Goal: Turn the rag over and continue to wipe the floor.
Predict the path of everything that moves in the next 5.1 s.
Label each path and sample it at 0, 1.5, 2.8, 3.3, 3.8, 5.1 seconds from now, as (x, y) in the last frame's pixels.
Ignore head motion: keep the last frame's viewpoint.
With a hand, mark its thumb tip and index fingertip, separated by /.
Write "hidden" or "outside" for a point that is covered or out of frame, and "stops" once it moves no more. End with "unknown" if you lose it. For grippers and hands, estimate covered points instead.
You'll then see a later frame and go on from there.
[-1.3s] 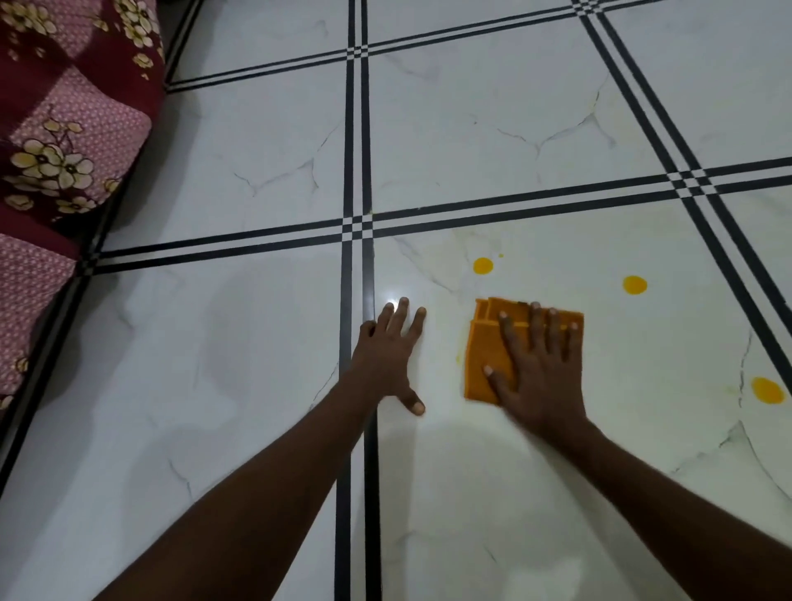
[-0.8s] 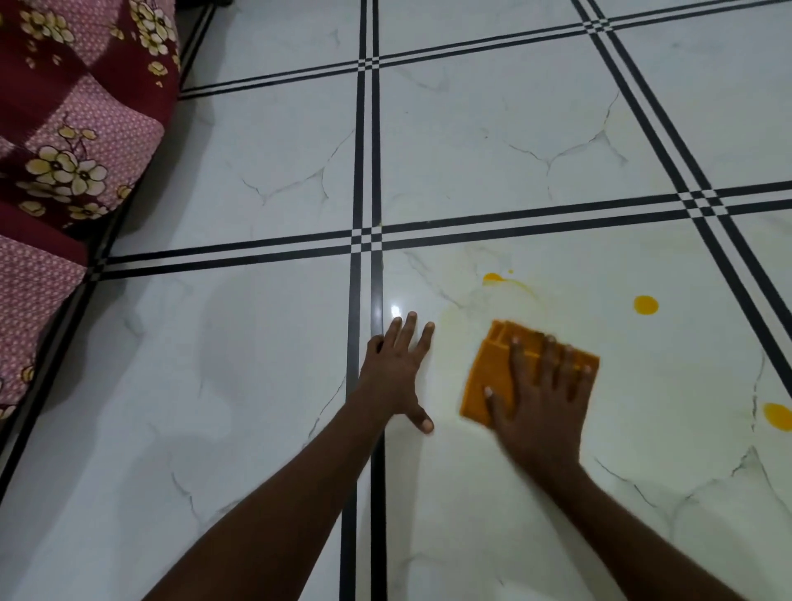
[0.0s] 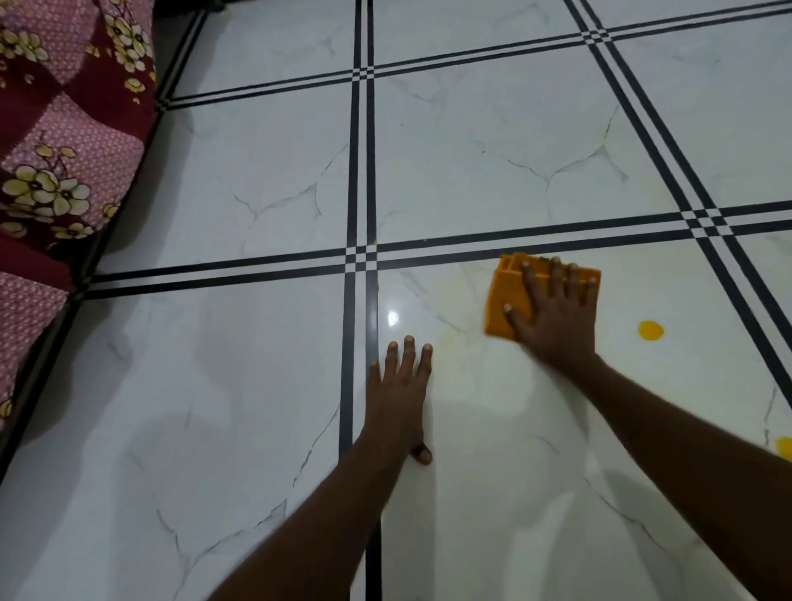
orange cleaning rag: (542, 301) (513, 282) (621, 363) (674, 392) (726, 475) outside
left hand: (430, 448)/(423, 343) (444, 427)/(417, 324) (532, 415)/(492, 311) (555, 420)/(517, 316) (556, 423)/(519, 314) (681, 508)/(702, 381)
right hand: (509, 307)/(533, 269) (484, 293)/(495, 251) (583, 369)/(606, 320) (632, 393)/(669, 349) (677, 475)/(717, 418) outside

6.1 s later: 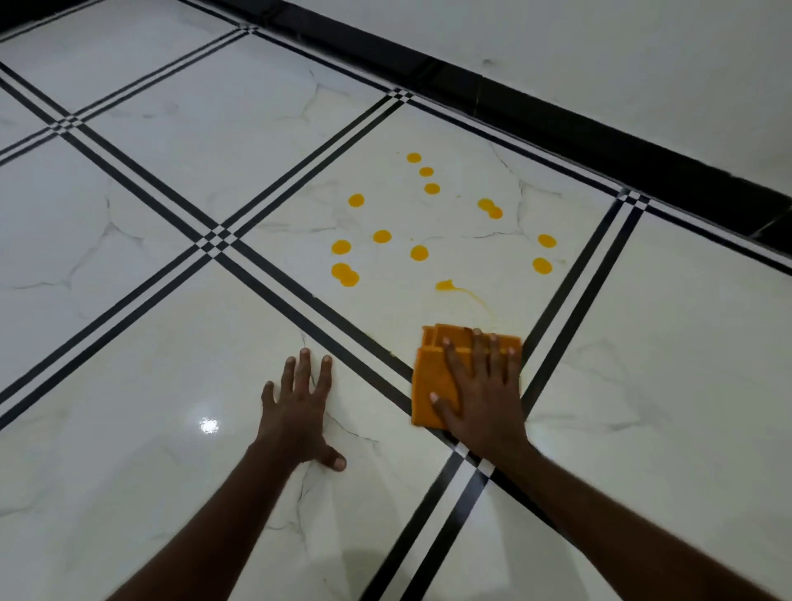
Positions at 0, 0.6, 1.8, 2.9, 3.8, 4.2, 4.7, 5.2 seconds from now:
orange cleaning rag: (467, 379) (446, 332) (501, 338) (457, 271) (421, 287) (403, 313) (400, 278) (414, 277)
left hand: (347, 460)/(323, 352) (345, 463)/(325, 353) (344, 461)/(324, 350) (299, 351)/(277, 298) (329, 349)/(308, 269) (309, 336)/(286, 257) stops
right hand: (433, 391)/(453, 339) (423, 344)/(437, 301) (516, 320)/(525, 315) (432, 289)/(456, 262) (393, 303)/(403, 262) (369, 327)/(395, 286) (365, 285)/(396, 256) (369, 273)/(419, 255)

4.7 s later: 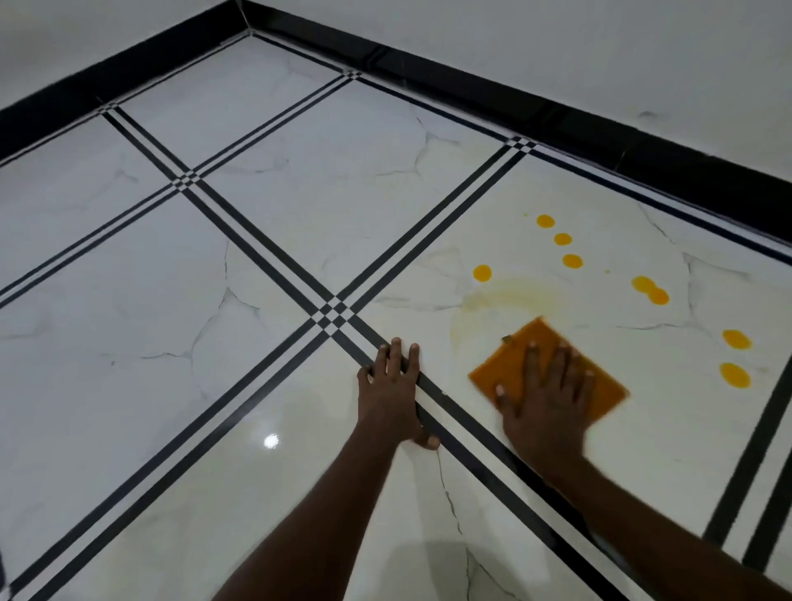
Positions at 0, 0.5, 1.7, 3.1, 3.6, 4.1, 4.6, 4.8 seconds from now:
orange cleaning rag: (548, 380) (562, 376) (553, 332) (544, 301) (591, 276) (661, 332) (720, 383) (634, 308)
left hand: (434, 440)/(413, 341) (436, 442)/(413, 341) (416, 396)/(419, 302) (455, 366)/(452, 274) (541, 398)/(529, 301) (532, 390)/(531, 293) (513, 366)/(513, 277) (512, 366)/(509, 280)
right hand: (505, 386)/(539, 349) (506, 367)/(566, 348) (512, 313)/(551, 291) (510, 308)/(510, 274) (555, 271)/(567, 240) (620, 318)/(650, 288) (666, 363)/(715, 337) (596, 301)/(620, 271)

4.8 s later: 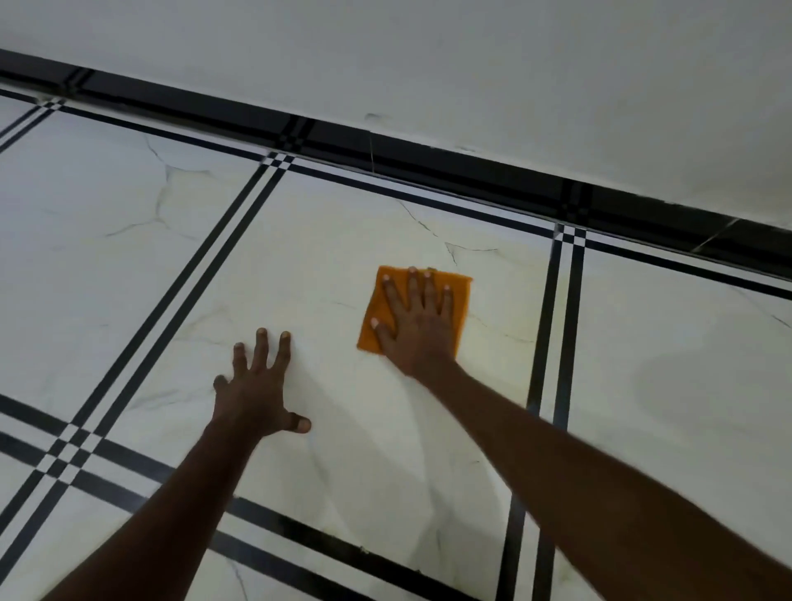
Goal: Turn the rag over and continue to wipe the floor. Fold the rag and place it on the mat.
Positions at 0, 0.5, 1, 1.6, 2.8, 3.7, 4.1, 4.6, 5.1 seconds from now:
orange cleaning rag: (415, 315) (419, 342) (569, 354) (507, 416) (264, 327) (155, 280) hidden hidden hidden
left hand: (313, 424)/(284, 329) (315, 421)/(289, 343) (371, 451)/(347, 355) (370, 449)/(345, 355) (211, 498)/(160, 410) outside unknown
right hand: (378, 321)/(394, 280) (380, 346)/(400, 303) (524, 336)/(566, 310) (462, 401)/(504, 363) (224, 347)/(238, 307) (147, 219)/(161, 245) unknown

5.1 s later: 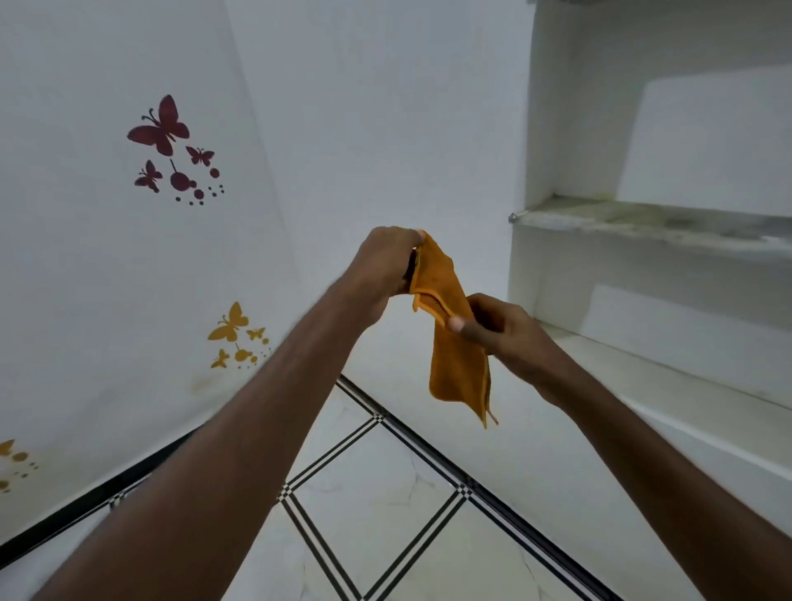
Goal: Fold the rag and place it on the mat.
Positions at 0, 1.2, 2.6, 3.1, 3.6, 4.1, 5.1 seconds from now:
orange cleaning rag: (455, 332) (479, 349) (481, 244) (505, 224) (500, 264) (522, 321) (550, 438)
left hand: (416, 231)/(412, 241) (464, 267)/(468, 272) (349, 173)/(349, 169) (347, 178)/(343, 175) (362, 204)/(366, 215) (524, 230)/(508, 253) (475, 346)/(480, 346)
right hand: (449, 317)/(446, 317) (488, 261)/(491, 271) (650, 147)/(656, 144) (701, 92)/(700, 95) (640, 156)/(635, 184) (536, 230)/(525, 256) (592, 418)/(584, 399)

